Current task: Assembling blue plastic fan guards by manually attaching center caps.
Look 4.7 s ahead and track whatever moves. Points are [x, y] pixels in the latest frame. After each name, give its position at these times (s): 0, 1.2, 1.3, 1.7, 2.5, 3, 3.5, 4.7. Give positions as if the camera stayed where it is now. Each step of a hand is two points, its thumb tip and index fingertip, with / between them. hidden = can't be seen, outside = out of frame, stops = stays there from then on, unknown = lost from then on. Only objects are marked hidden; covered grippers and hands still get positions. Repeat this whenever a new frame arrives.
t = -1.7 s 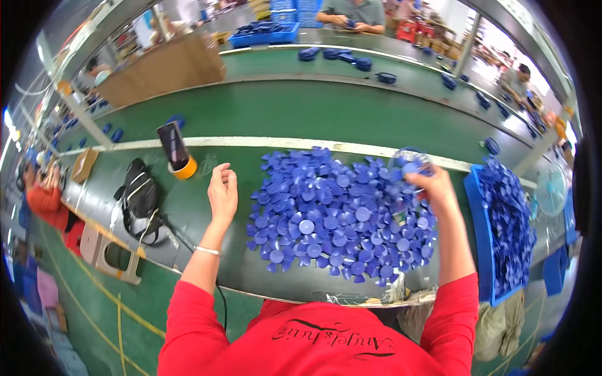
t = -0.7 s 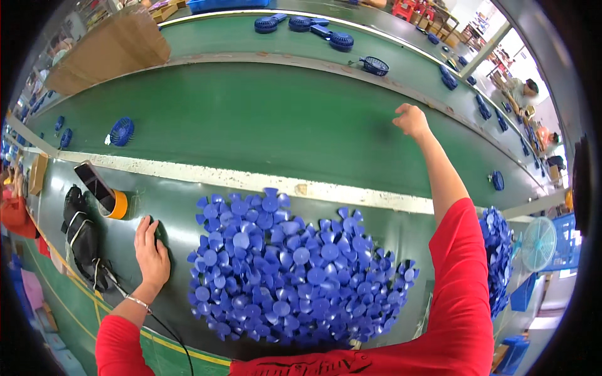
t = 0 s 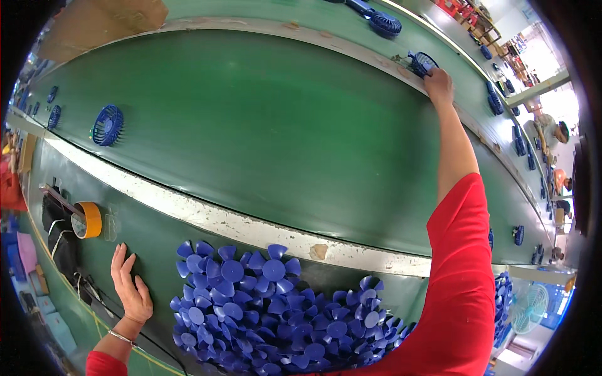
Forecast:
blue plastic fan guard: [423, 65] [520, 298] stops
blue plastic fan guard: [107, 125] [107, 125] [107, 125] [107, 125] [107, 125] [107, 125] [265, 129] [333, 371]
blue plastic fan blade: hidden hidden hidden [433, 280] [426, 272] [421, 267] [409, 287] [332, 370]
left hand: [135, 278]/[132, 256] [142, 252]/[137, 236] [138, 258]/[134, 243] [155, 260]/[148, 245] unknown
right hand: [428, 75]/[428, 74] [402, 328]/[407, 317] [400, 306]/[408, 291] [435, 289]/[442, 279] [426, 280]/[438, 271] [423, 275]/[433, 268] [407, 296]/[417, 289] [316, 370]/[362, 361]

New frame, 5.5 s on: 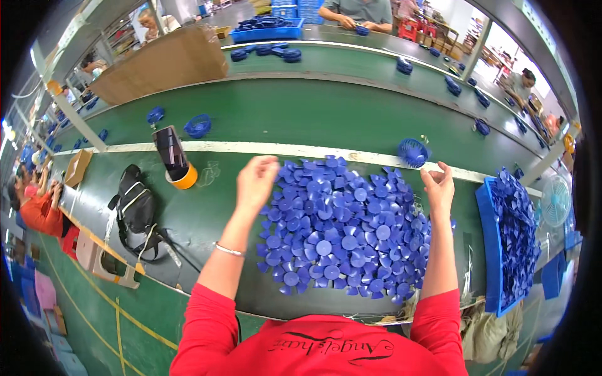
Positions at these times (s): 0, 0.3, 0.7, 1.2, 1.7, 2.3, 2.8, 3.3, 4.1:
blue plastic fan guard: [198, 126] [198, 126] [198, 126] [198, 126] [198, 126] [198, 126] [198, 126] [198, 126] [305, 131]
blue plastic fan blade: hidden hidden hidden hidden hidden hidden hidden [325, 157] [355, 165]
left hand: [276, 165]/[274, 160] [257, 165]/[256, 161] [297, 170]/[293, 163] [305, 180]/[303, 172] [300, 171]/[296, 165] [278, 163]/[280, 161] [277, 163]/[279, 162] [278, 163]/[279, 162] [291, 134]/[285, 133]
right hand: [422, 171]/[433, 163] [298, 272]/[298, 267] [285, 297]/[283, 295] [283, 299]/[282, 295] [286, 301]/[284, 297] [352, 181]/[357, 176] [372, 162]/[377, 161] [350, 166]/[341, 152] [354, 190]/[357, 172]

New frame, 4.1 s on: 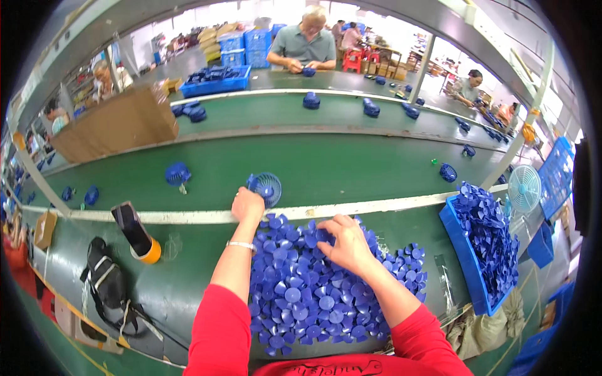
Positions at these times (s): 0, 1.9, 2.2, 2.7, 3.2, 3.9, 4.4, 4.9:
blue plastic fan guard: [265, 190] [344, 185] [363, 181] stops
blue plastic fan guard: [177, 174] [177, 174] [235, 168] [251, 165] [264, 191] [280, 257] [278, 263] [304, 194]
blue plastic fan blade: [320, 236] [343, 184] [334, 157] [334, 157] [334, 157] hidden hidden hidden
blue plastic fan blade: hidden hidden hidden [273, 230] [297, 196] [304, 221] [300, 233] [315, 185]
left hand: [252, 194]/[246, 193] [271, 193]/[259, 183] [230, 175]/[217, 168] [258, 170]/[237, 161] [238, 180]/[264, 178] [294, 244]/[288, 225] [290, 257]/[277, 241] [230, 214]/[232, 208]
right hand: [321, 246]/[322, 229] [340, 200]/[350, 193] [294, 230]/[291, 217] [277, 233]/[282, 223] [298, 206]/[306, 188] [301, 252]/[298, 232] [285, 265]/[296, 241] [324, 200]/[336, 187]

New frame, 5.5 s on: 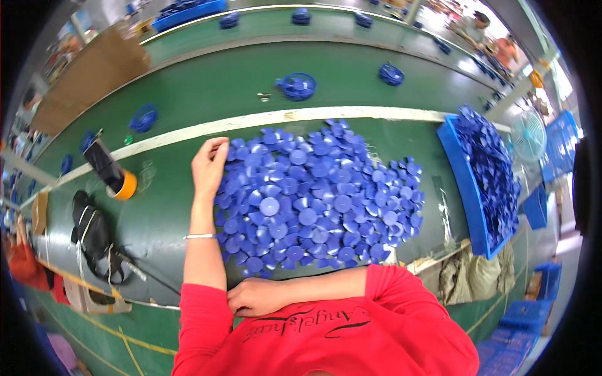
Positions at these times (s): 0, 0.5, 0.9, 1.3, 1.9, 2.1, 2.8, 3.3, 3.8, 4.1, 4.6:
blue plastic fan blade: hidden hidden hidden hidden [398, 168] [392, 167] [281, 259] [95, 320] [193, 301] hidden hidden
left hand: [225, 146]/[225, 140] [219, 148]/[221, 143] [203, 144]/[208, 145] [207, 149]/[210, 149] [208, 142]/[213, 143] [207, 147]/[211, 148] [287, 239]/[299, 223] [87, 322]/[83, 317] [180, 304]/[185, 303] [130, 284]/[131, 289] [62, 295]/[55, 290]
right hand: [240, 315]/[237, 313] [234, 316]/[234, 312] [236, 307]/[235, 305] [339, 369]/[304, 351] [404, 167]/[402, 156] [390, 174]/[391, 161] [282, 277]/[278, 272] [270, 288]/[261, 290] [265, 280]/[260, 283] [261, 284]/[257, 285] [260, 283]/[257, 285]

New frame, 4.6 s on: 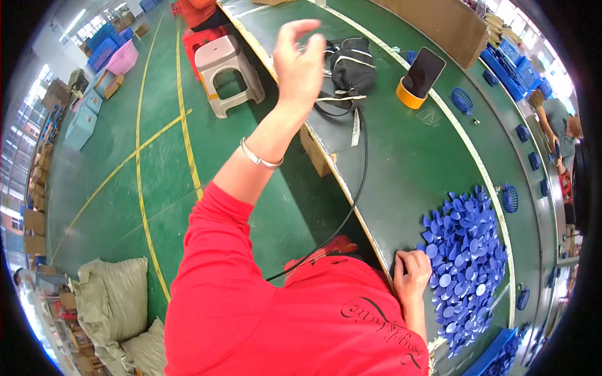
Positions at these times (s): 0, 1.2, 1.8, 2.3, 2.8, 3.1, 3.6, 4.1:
blue plastic fan guard: [509, 197] [509, 197] [520, 232] [514, 228] [511, 252] [512, 258] [519, 265] [550, 303]
blue plastic fan guard: [462, 101] [462, 101] [462, 101] [462, 101] [462, 101] [462, 101] [462, 101] [525, 194]
blue plastic fan blade: hidden [501, 271] [495, 271] [516, 266] [506, 251] [505, 259] [508, 266] [537, 285]
left hand: [318, 37]/[314, 25] [505, 204]/[505, 196] [514, 224]/[511, 224] [513, 214]/[506, 218] [508, 251]/[506, 236] [506, 258]/[510, 240] [509, 254]/[510, 236] [507, 197]/[498, 195]
right hand: [400, 257]/[401, 256] [498, 280]/[503, 271] [491, 279]/[497, 270] [511, 274]/[525, 264] [499, 262]/[514, 253] [499, 262]/[517, 257] [507, 264]/[511, 269] [498, 272]/[507, 256]

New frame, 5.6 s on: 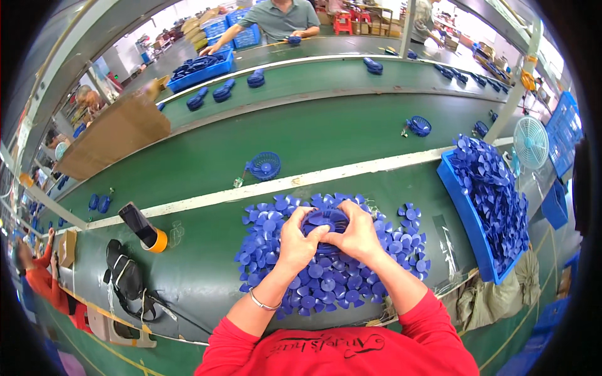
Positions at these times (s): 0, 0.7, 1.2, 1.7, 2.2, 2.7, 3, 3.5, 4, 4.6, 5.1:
blue plastic fan guard: [325, 226] [430, 137] stops
blue plastic fan guard: [265, 165] [265, 165] [276, 145] [314, 214] [316, 236] [309, 244] [308, 189] [351, 133] stops
blue plastic fan blade: [325, 222] [393, 135] [393, 135] [393, 135] [393, 135] hidden hidden hidden hidden hidden hidden
blue plastic fan blade: hidden [407, 213] [405, 207] [311, 216] [304, 231] [309, 241] [307, 190] [351, 133] stops
left hand: [326, 228]/[318, 214] [269, 154]/[266, 146] [260, 155]/[257, 147] [280, 211]/[296, 205] [310, 239]/[301, 224] [313, 248]/[303, 235] [274, 202]/[260, 186] [221, 210]/[220, 206] [244, 205]/[242, 199] [276, 216]/[272, 201] [235, 202]/[239, 199]
right hand: [323, 235]/[337, 213] [414, 213]/[420, 197] [403, 215]/[410, 204] [316, 232]/[322, 209] [315, 251]/[316, 226] [310, 253]/[324, 233] [312, 195]/[324, 176] [449, 229]/[445, 228] [401, 197]/[401, 195] [417, 193]/[408, 192] [399, 194]/[398, 191]

